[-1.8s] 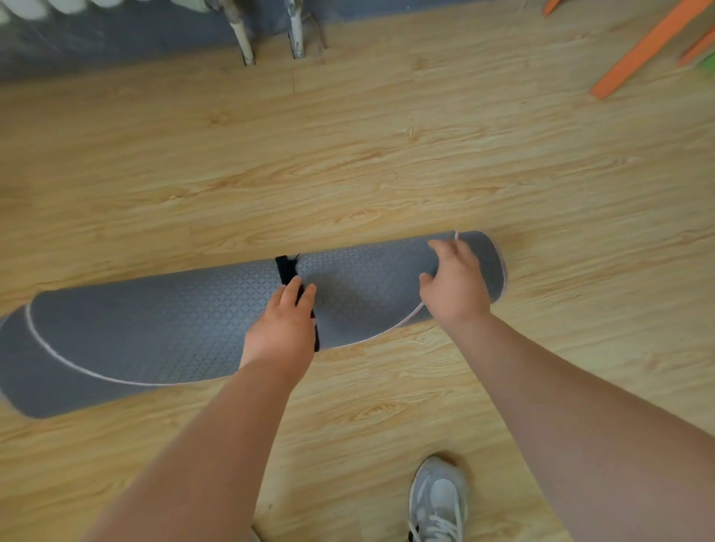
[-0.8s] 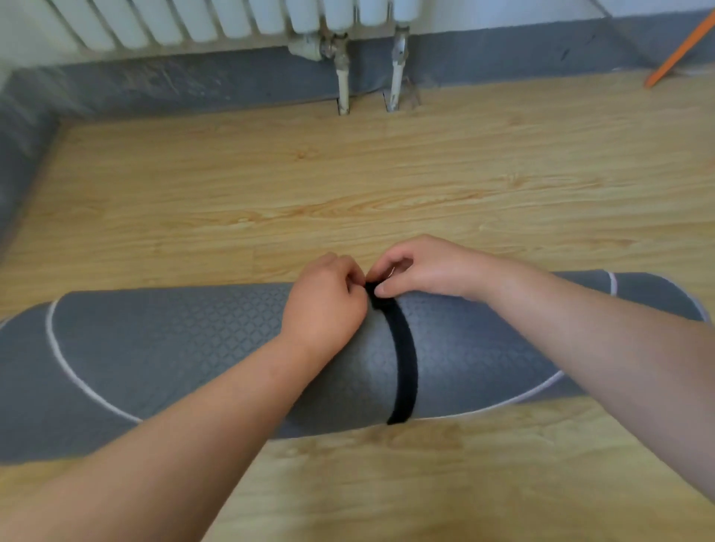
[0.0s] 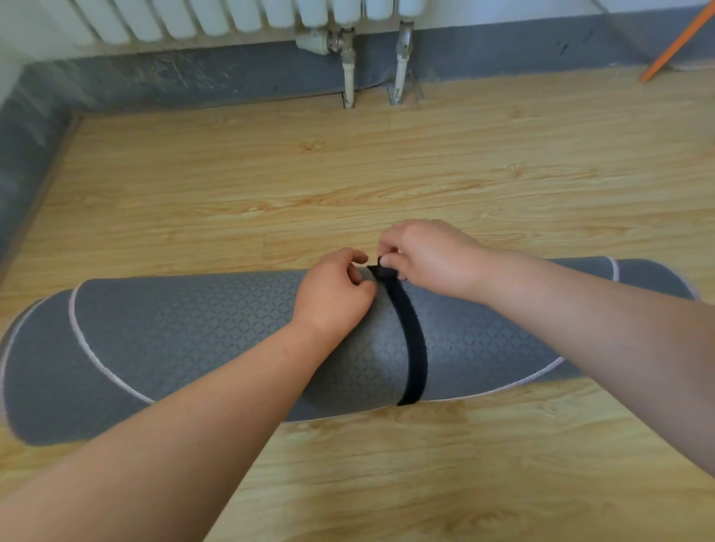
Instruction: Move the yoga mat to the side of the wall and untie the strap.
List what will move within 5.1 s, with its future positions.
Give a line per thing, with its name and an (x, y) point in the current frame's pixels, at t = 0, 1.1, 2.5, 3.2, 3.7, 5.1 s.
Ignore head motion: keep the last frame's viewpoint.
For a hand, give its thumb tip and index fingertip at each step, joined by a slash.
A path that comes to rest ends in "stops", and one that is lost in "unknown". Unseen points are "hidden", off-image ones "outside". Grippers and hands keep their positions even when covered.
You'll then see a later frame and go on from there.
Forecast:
gray and pink yoga mat: (346, 344) (349, 344) (344, 380) (341, 357) stops
black strap: (411, 330) (403, 431) (412, 243) (362, 239) (365, 229) (357, 208)
left hand: (364, 280)/(370, 256) (361, 262)/(358, 240) (373, 347)/(350, 297) (378, 288)/(373, 284) (345, 217)/(343, 216) (353, 259)/(339, 267)
right hand: (382, 251)/(386, 259) (384, 282)/(388, 266) (432, 201)/(436, 190) (368, 184)/(369, 173) (385, 231)/(380, 226) (362, 195)/(360, 194)

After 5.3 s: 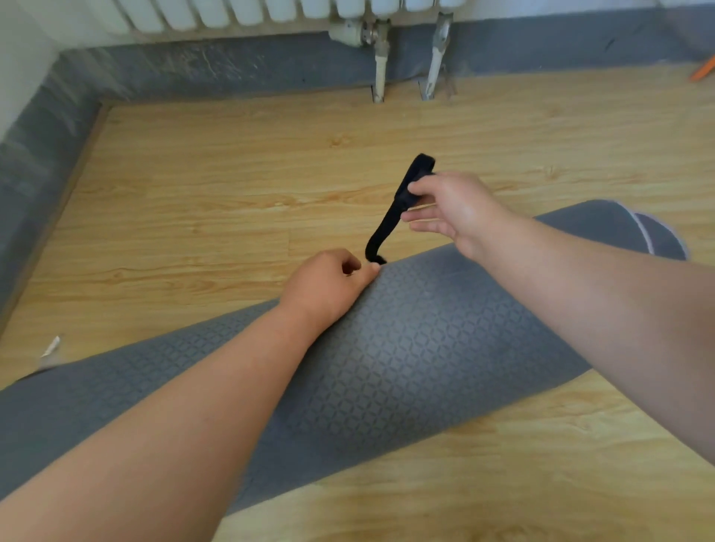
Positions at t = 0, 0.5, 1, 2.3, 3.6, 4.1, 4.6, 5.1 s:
black strap: (400, 206) (429, 236) hidden hidden hidden hidden hidden hidden
left hand: (378, 260)/(362, 268) (360, 300)/(347, 290) unknown
right hand: (411, 188)/(407, 190) (445, 203)/(436, 220) unknown

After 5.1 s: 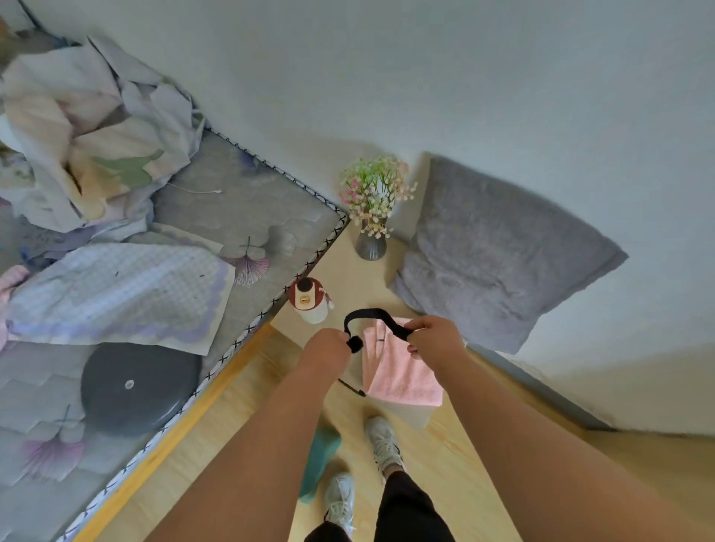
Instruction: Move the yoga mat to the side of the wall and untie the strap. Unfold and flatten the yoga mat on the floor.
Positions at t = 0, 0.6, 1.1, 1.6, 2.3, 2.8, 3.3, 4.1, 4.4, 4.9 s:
black strap: (372, 314) (359, 282) (352, 294) (352, 294) hidden hidden hidden hidden hidden hidden
left hand: (337, 348)/(345, 338) (352, 300)/(349, 295) (326, 353)/(317, 342) outside outside unknown
right hand: (416, 340)/(403, 331) (391, 293)/(386, 285) (355, 317)/(349, 318) (247, 529)/outside outside unknown

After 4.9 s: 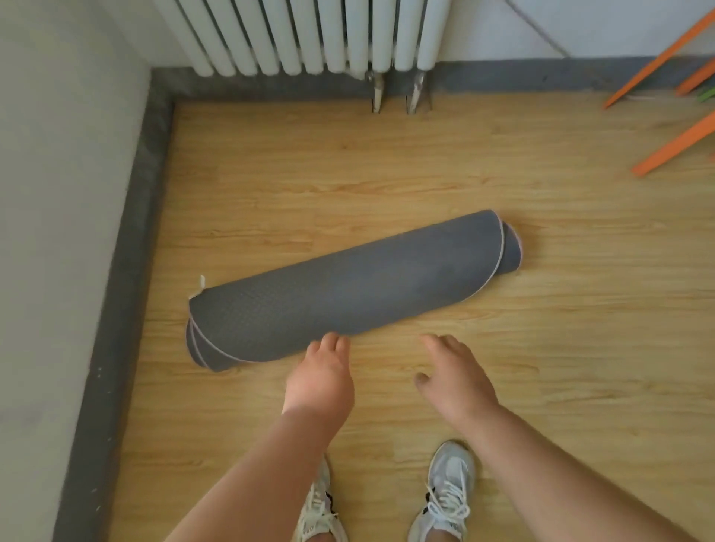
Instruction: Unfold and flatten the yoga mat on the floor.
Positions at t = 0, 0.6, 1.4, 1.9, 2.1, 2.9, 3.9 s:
gray and pink yoga mat: (355, 291) (343, 288) (344, 281) (357, 276) (358, 276) (359, 250) (359, 260)
left hand: (335, 365)/(344, 332) (354, 325)/(344, 285) (348, 316)/(347, 273) (349, 296)/(360, 264) (354, 293)/(364, 253) (333, 240)/(331, 228) (340, 256)/(332, 261)
right hand: (415, 371)/(417, 332) (379, 279)/(371, 260) (357, 249)/(369, 241) (377, 253)/(383, 242) (380, 250)/(386, 238) (391, 254)/(385, 232) (373, 259)/(384, 246)

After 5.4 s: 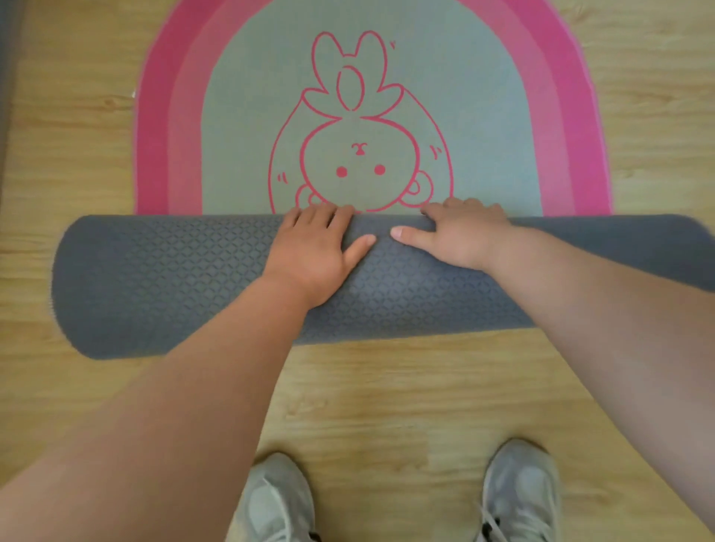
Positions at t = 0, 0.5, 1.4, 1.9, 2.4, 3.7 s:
gray and pink yoga mat: (374, 207) (370, 253) (366, 446) outside outside outside
left hand: (369, 237)/(347, 210) (359, 360)/(333, 310) outside outside outside outside
right hand: (391, 230)/(422, 212) (395, 352)/(424, 310) outside/(454, 535) outside outside outside

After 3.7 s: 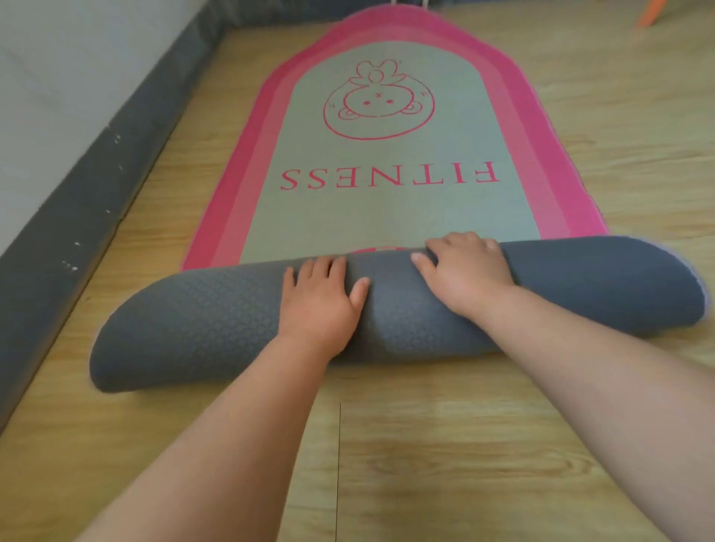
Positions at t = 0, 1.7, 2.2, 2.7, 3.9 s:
gray and pink yoga mat: (389, 196) hidden (378, 232) (377, 284) (420, 397)

